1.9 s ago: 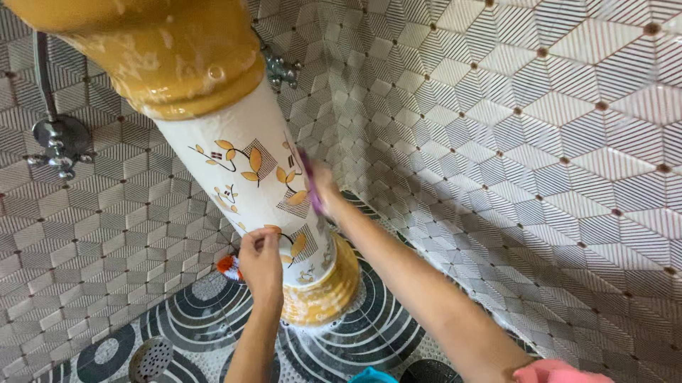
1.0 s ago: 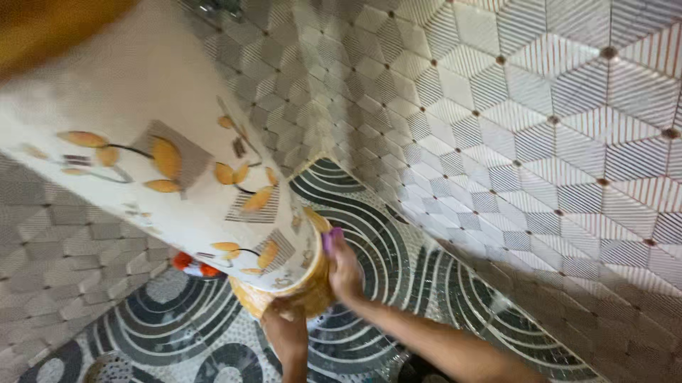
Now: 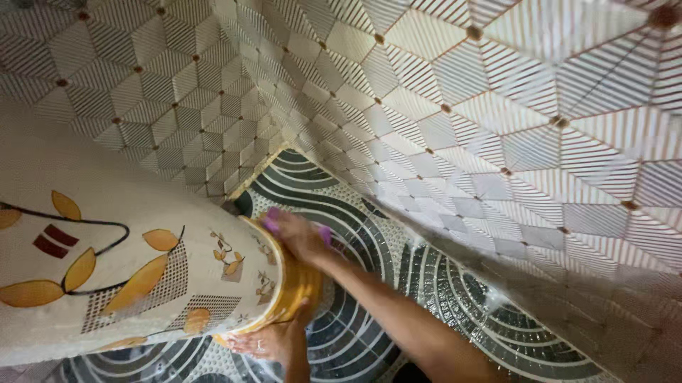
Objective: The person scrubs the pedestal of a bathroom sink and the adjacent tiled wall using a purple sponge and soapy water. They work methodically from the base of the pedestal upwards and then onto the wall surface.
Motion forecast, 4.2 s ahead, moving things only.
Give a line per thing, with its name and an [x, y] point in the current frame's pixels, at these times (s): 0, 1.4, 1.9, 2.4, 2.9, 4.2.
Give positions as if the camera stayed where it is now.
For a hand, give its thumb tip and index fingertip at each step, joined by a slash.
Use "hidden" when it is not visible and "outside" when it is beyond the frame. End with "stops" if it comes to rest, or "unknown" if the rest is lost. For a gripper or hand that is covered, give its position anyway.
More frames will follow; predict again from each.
purple scrubbing sponge: [283, 222] [293, 252] [315, 279] [287, 226] [280, 227] [291, 238]
right hand: [276, 231]/[264, 222] [297, 266]/[293, 241] [321, 300]/[307, 275] [283, 234]/[272, 222] [282, 236]/[262, 223] [292, 250]/[280, 230]

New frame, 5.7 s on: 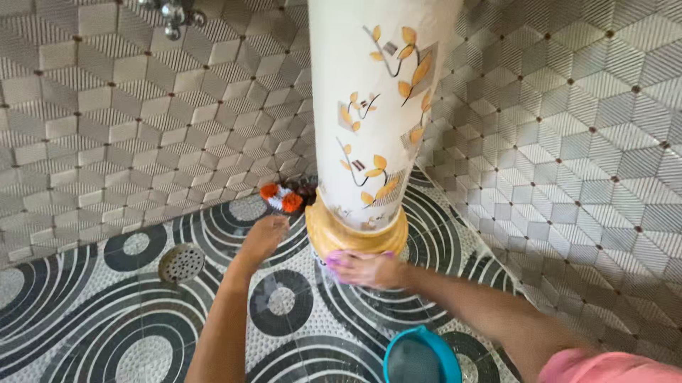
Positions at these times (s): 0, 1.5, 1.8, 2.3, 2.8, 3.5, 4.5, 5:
purple scrubbing sponge: [341, 262] [347, 160] outside outside outside outside [322, 203] [328, 56]
left hand: [287, 226]/[287, 224] [229, 126]/[232, 118] [204, 115]/[231, 103] [182, 122]/[201, 95] [192, 128]/[215, 110] [202, 129]/[229, 115] [216, 144]/[232, 134] [216, 149]/[232, 138]
right hand: [360, 281]/[334, 272] [364, 165]/[332, 158] outside outside outside outside [343, 163]/[298, 144] [325, 81]/[317, 22]

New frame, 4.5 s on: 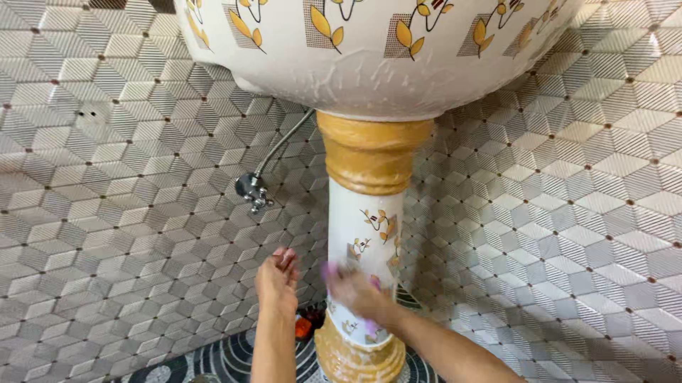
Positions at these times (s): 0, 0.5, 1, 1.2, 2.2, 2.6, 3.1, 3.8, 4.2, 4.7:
purple scrubbing sponge: [341, 281] [336, 206] [359, 214] [361, 226] [339, 194] [358, 341] [365, 267] [394, 293] [383, 210] [383, 210]
left hand: [276, 254]/[282, 248] [277, 257]/[284, 251] [284, 259]/[291, 253] [287, 257]/[297, 248] [292, 257]/[302, 247] [293, 263]/[303, 257] [296, 264]/[300, 258] [332, 260]/[333, 253] [334, 254]/[336, 250] [385, 264]/[378, 243]
right hand: [350, 259]/[327, 249] [335, 217]/[331, 192] [365, 234]/[347, 222] [366, 256]/[351, 230] [344, 225]/[341, 206] [358, 346]/[340, 326] [371, 283]/[355, 272] [407, 268]/[413, 264] [404, 203]/[414, 196] [388, 205]/[383, 198]

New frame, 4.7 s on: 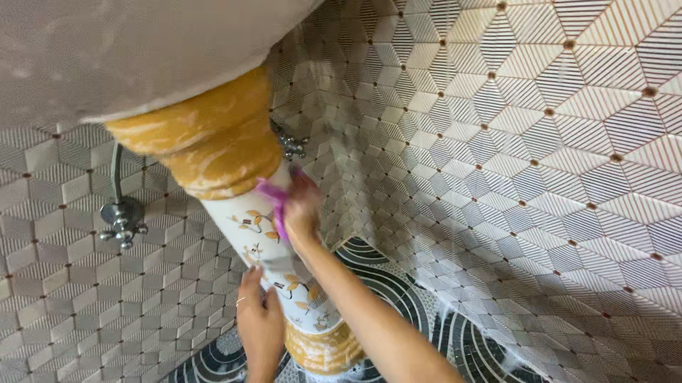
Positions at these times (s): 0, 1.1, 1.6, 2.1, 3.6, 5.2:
purple scrubbing sponge: [279, 202] [312, 254] [245, 105] [273, 113] [207, 230] [209, 241]
left hand: [271, 287]/[257, 263] [294, 274]/[279, 233] [246, 262]/[217, 235] [150, 304]/[157, 285] [127, 309]/[145, 284] [161, 315]/[170, 301]
right hand: [283, 195]/[277, 186] [310, 234]/[305, 246] [262, 89]/[285, 64] [222, 117]/[245, 83] [185, 229]/[169, 207] [219, 280]/[194, 242]

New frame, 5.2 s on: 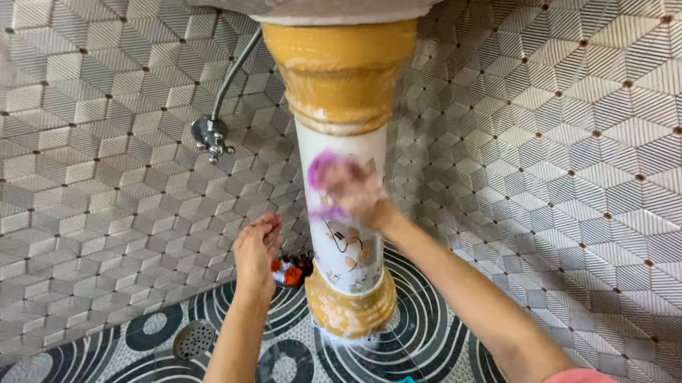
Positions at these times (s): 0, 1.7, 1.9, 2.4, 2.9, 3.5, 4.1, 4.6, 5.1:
purple scrubbing sponge: [327, 176] [373, 217] [364, 164] [415, 224] [411, 154] [385, 136] [361, 187] [390, 292] [381, 244]
left hand: [262, 227]/[269, 219] [317, 221]/[321, 211] [324, 220]/[320, 210] [315, 228]/[313, 218] [331, 231]/[325, 224] [401, 193]/[404, 153] [371, 183]/[379, 157] [386, 193]/[396, 168] [392, 197]/[395, 170]
right hand: [320, 213]/[319, 171] [391, 203]/[382, 204] [396, 146]/[393, 136] [417, 219]/[422, 218] [400, 172]/[407, 150] [383, 164]/[386, 150] [359, 206]/[362, 199] [386, 285]/[383, 275] [379, 245]/[372, 240]

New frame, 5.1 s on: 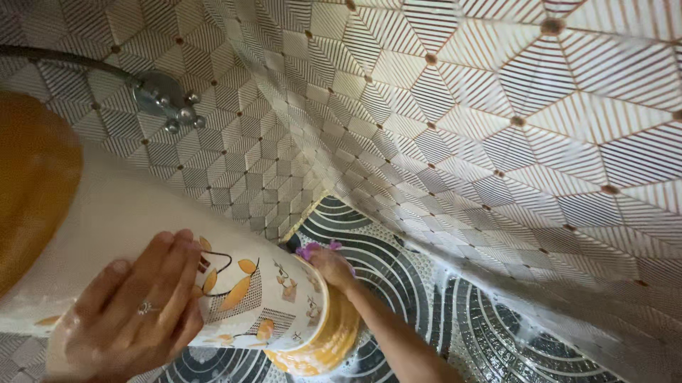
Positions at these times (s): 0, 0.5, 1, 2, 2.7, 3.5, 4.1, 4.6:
purple scrubbing sponge: [317, 251] [316, 256] [345, 293] [312, 251] [341, 265] [275, 340] [291, 367] [276, 368]
left hand: [199, 297]/[185, 247] [201, 291]/[195, 244] [196, 290]/[185, 245] [201, 294]/[186, 244] [212, 282]/[190, 241] outside/[179, 379] [199, 376]/[201, 366] [209, 375]/[212, 363]
right hand: [313, 256]/[305, 251] [309, 266]/[301, 258] [338, 312]/[339, 288] [310, 257]/[303, 252] [340, 270]/[332, 257] [296, 352]/[275, 338] [311, 380]/outside [299, 378]/[272, 375]

